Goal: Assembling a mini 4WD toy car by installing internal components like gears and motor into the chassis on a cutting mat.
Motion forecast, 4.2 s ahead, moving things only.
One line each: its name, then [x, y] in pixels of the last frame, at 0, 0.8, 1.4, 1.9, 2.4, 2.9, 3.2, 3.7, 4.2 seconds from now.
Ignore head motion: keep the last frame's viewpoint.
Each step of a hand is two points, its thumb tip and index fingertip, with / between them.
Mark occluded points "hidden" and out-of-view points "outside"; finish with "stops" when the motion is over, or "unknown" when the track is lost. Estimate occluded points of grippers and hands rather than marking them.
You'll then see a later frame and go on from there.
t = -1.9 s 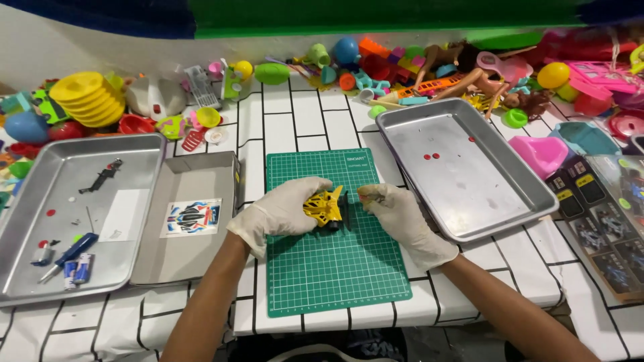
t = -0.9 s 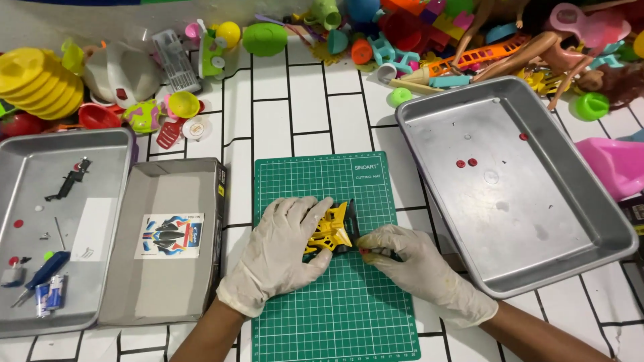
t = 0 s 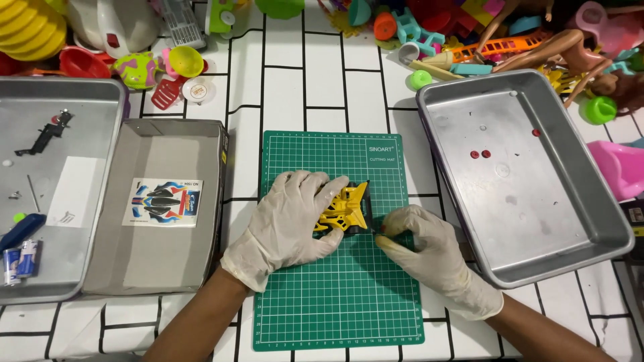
yellow mini 4WD toy car: [339, 209] [341, 209] [340, 208] [342, 207] [339, 210] [343, 210] [339, 223] [337, 229] [338, 229]
small red guide roller: [376, 232] [377, 234] [376, 233] [376, 227] [372, 226] [380, 236] [374, 252] [372, 261] [373, 259]
small red guide roller: [486, 154] [486, 154] [486, 154] [486, 154] [486, 154] hidden hidden hidden [379, 196]
left hand: [340, 236]/[344, 181] [341, 233]/[345, 179] [343, 229]/[344, 174] [342, 237]/[345, 176] [341, 232]/[341, 175] [348, 239]/[337, 186] [344, 253]/[334, 201] [339, 259]/[335, 212] [340, 255]/[338, 209]
right hand: [375, 235]/[391, 240] [378, 233]/[373, 222] [374, 238]/[373, 223] [380, 236]/[384, 219] [392, 242]/[388, 224] [494, 158]/[487, 142] [499, 152]/[496, 144] [381, 201]/[382, 183] [378, 202]/[377, 183]

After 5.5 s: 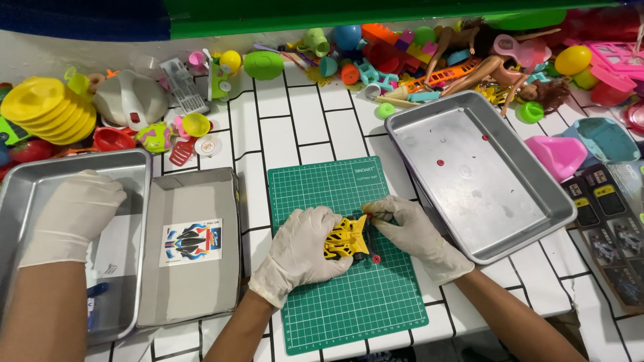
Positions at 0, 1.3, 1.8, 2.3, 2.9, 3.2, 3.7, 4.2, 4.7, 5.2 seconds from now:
yellow mini 4WD toy car: [344, 238] [347, 252] [339, 240] [336, 241] [335, 239] [335, 238] [338, 244] [334, 257] stops
small red guide roller: [376, 258] [339, 298] hidden hidden hidden hidden hidden hidden hidden hidden
small red guide roller: hidden [385, 283] [358, 287] [340, 295] [340, 292] [339, 292] [331, 298] [288, 291] stops
small red guide roller: [440, 162] hidden hidden [370, 215] [368, 214] [368, 215] [375, 225] [375, 273] stops
small red guide roller: [485, 137] [485, 137] [485, 137] [485, 137] [485, 137] [485, 137] [485, 137] [449, 162] [408, 191] [363, 223]
left hand: [348, 262]/[339, 224] [337, 251]/[337, 245] [356, 251]/[326, 235] [351, 263]/[324, 243] [350, 260]/[327, 239] [349, 260]/[327, 239] [347, 266]/[330, 246] [336, 261]/[339, 238] [336, 270]/[336, 238] [339, 272]/[338, 239]
right hand: [371, 222]/[363, 209] [440, 158]/[438, 147] [375, 208]/[372, 191] [368, 219]/[366, 204] [367, 217]/[364, 205] [366, 218]/[365, 205] [429, 189]/[431, 185] [482, 137]/[483, 133] [410, 180]/[400, 176] [366, 228]/[360, 217]

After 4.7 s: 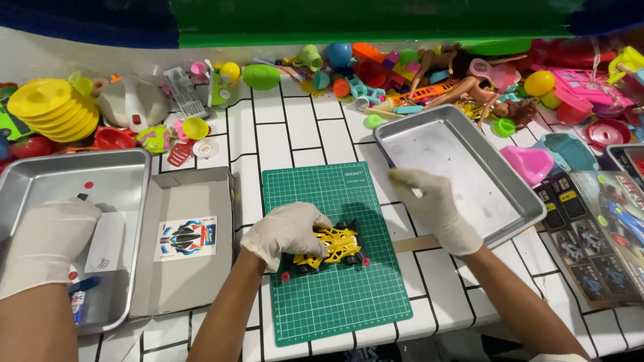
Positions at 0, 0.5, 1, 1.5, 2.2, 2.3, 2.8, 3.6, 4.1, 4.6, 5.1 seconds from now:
small red guide roller: [365, 261] [369, 262] [368, 260] [370, 260] [365, 260] [366, 262] [367, 266] [361, 281] stops
small red guide roller: [398, 193] [357, 220] [356, 222] [357, 222] [356, 219] [357, 221] [357, 226] [367, 237] stops
left hand: [332, 257]/[332, 230] [335, 259]/[333, 232] [335, 257]/[332, 231] [336, 255]/[335, 231] [330, 253]/[335, 236] [329, 257]/[336, 240] [330, 259]/[336, 237] [330, 257]/[342, 239] stops
right hand: [399, 180]/[390, 176] [359, 224]/[353, 214] [357, 226]/[356, 216] [362, 226]/[360, 216] [439, 203]/[436, 186] [482, 187]/[479, 177] [491, 191]/[489, 176] [372, 233]/[370, 218] [365, 235]/[364, 225] [364, 235]/[365, 227] [367, 237]/[363, 232]

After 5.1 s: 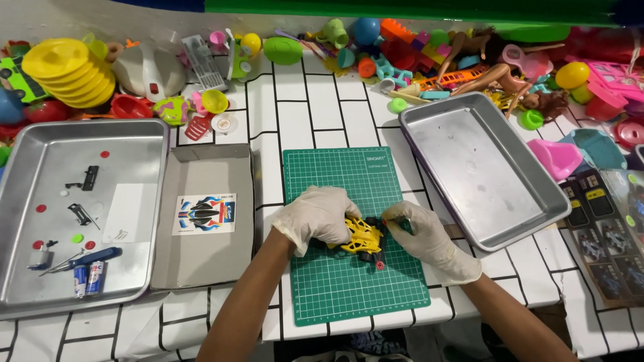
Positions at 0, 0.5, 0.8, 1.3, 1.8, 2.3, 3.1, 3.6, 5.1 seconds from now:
yellow mini 4WD toy car: [352, 237] [354, 235] [355, 237] [354, 236] [355, 236] [355, 235] [358, 235] [355, 235] [351, 224]
small red guide roller: [379, 265] [380, 264] [381, 267] [380, 265] [381, 265] [381, 265] [383, 265] [381, 266] [392, 218]
small red guide roller: [385, 222] [385, 221] [385, 222] [386, 222] [387, 222] hidden hidden [388, 223] [364, 187]
left hand: [346, 235]/[360, 220] [348, 239]/[359, 223] [348, 239]/[359, 223] [349, 239]/[359, 223] [350, 239]/[360, 223] [350, 237]/[360, 221] [352, 241]/[361, 223] [350, 240]/[360, 223] [358, 235]/[342, 224]
right hand: [385, 223]/[382, 217] [388, 221]/[382, 215] [387, 224]/[380, 217] [385, 223]/[377, 212] [390, 218]/[381, 210] [385, 222]/[378, 214] [383, 220]/[377, 212] [421, 189]/[412, 175] [386, 216]/[388, 206]

